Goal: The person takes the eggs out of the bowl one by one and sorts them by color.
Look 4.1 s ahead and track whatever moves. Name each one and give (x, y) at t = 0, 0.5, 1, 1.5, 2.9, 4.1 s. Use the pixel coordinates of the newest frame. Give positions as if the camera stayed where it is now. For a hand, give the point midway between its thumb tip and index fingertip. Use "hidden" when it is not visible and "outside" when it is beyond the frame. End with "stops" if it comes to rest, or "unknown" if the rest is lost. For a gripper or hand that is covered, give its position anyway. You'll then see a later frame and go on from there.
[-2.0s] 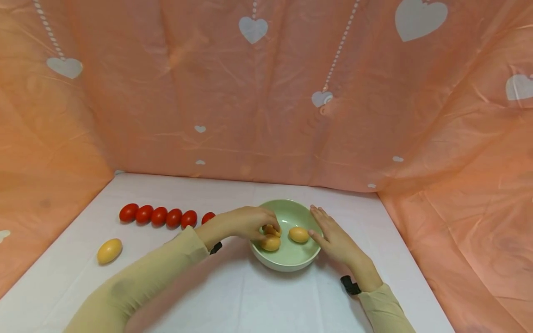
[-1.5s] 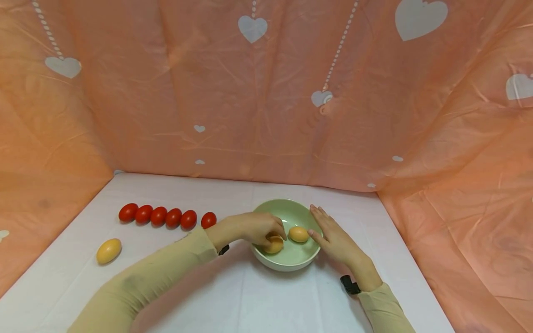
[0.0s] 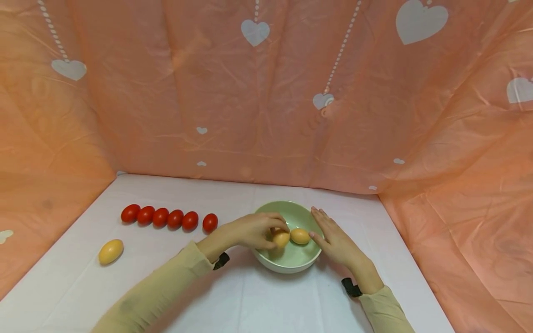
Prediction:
yellow egg: (281, 240) (271, 229) (245, 225) (212, 229) (139, 248) (130, 252)
left hand: (279, 241) (270, 232) (244, 228) (211, 232) (140, 250) (130, 254)

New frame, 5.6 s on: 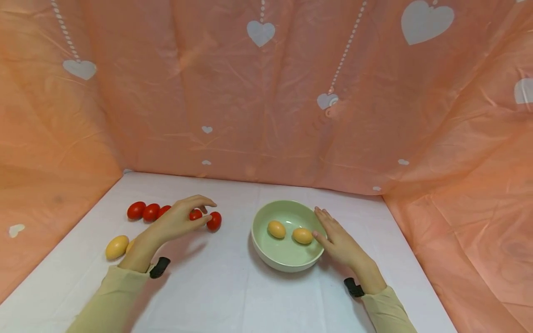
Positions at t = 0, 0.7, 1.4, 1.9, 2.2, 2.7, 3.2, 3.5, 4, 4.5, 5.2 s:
yellow egg: (277, 229) (277, 229) (278, 230) (283, 232) (282, 232) (283, 232) (283, 230) (281, 224) (270, 219) (248, 219) (212, 226)
left hand: (209, 213) (259, 213) (278, 225) (283, 233) (283, 234) (283, 234) (284, 232) (282, 227) (271, 221) (250, 221) (213, 228)

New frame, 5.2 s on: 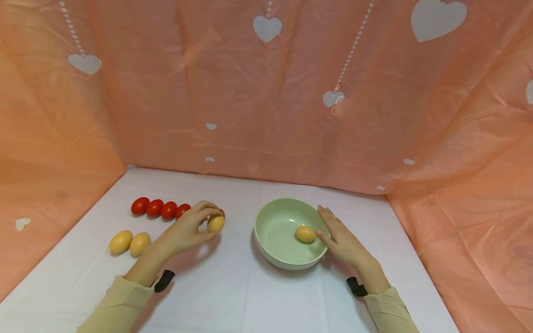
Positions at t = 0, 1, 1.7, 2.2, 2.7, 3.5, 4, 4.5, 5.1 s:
yellow egg: (216, 223) (169, 242) (156, 248) stops
left hand: (216, 225) (170, 245) (159, 250) (157, 250) (159, 249) (197, 227) (235, 215) (268, 214) (298, 224)

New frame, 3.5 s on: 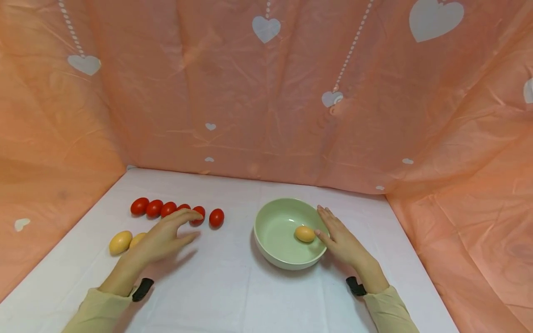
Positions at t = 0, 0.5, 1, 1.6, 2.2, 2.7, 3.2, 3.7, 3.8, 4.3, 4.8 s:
yellow egg: (305, 234) (305, 234) (305, 234) (305, 234) (306, 234) (307, 237) (306, 237) (302, 235) (302, 234) (296, 227) (283, 223)
left hand: (197, 227) (234, 215) (268, 214) (297, 223) (304, 233) (303, 236) (302, 236) (300, 235) (300, 233) (293, 228) (280, 225)

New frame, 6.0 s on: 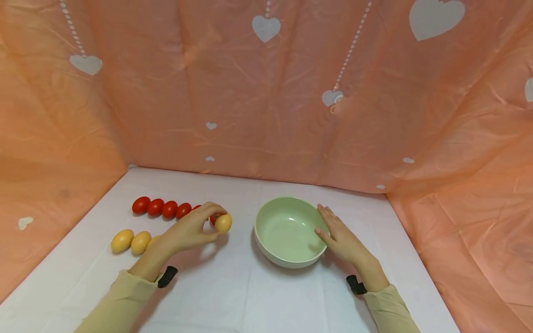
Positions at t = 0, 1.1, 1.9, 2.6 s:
yellow egg: (223, 223) (183, 243) (175, 247) hidden
left hand: (221, 226) (183, 246) (174, 250) unknown

